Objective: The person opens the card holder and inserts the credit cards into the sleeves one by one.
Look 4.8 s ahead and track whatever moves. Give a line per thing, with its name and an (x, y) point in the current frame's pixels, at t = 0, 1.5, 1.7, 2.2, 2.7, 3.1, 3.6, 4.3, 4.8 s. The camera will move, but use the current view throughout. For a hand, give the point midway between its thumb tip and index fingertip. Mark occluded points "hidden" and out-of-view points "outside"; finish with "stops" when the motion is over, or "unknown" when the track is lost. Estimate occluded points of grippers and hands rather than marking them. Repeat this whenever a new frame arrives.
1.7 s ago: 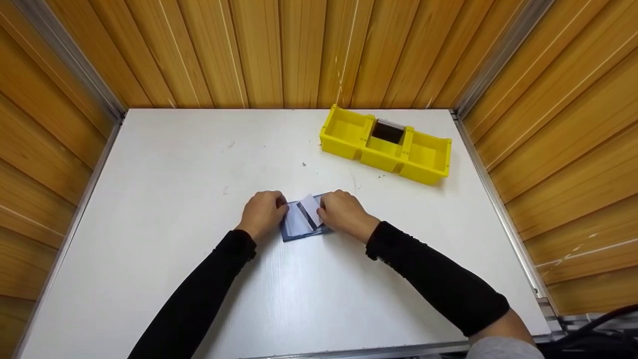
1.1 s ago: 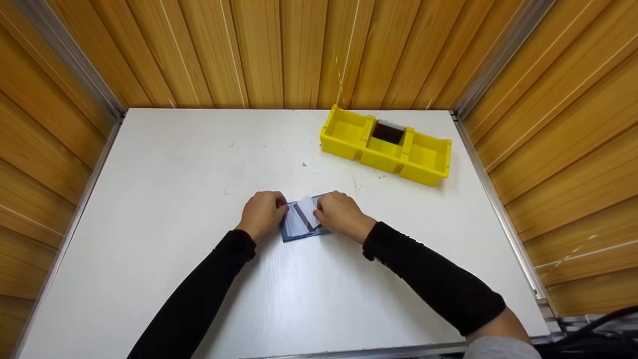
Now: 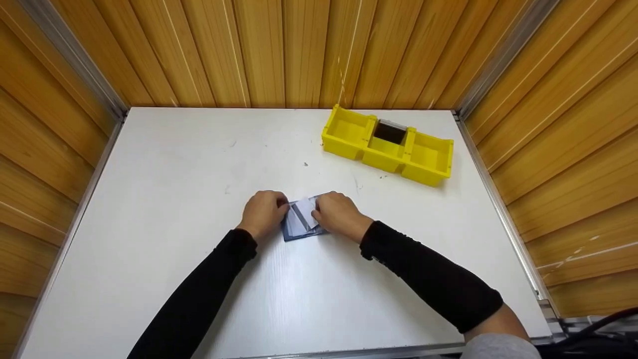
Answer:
left hand: (293, 209) (293, 209) (293, 209) (294, 209) (292, 209) (292, 210) (293, 208) (308, 216) (308, 217)

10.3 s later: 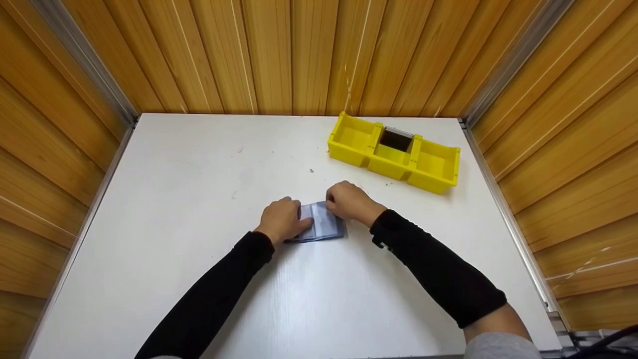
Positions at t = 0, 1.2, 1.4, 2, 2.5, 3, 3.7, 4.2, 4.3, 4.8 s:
left hand: (308, 224) (307, 223) (306, 222) (301, 220) (296, 218) stops
right hand: (333, 209) (328, 205) (328, 206) (322, 208) (318, 206) (319, 208) (318, 209) (321, 209) (320, 207) (313, 210)

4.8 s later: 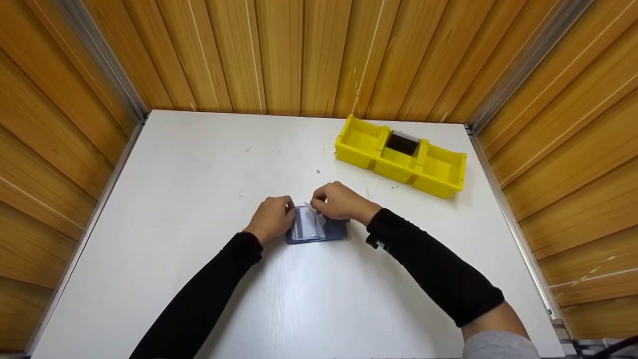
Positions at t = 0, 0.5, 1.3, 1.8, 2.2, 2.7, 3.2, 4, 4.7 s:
right hand: (319, 210) (314, 218) (315, 220) (321, 216) (327, 211) (344, 195) (368, 175) (405, 156) (419, 148)

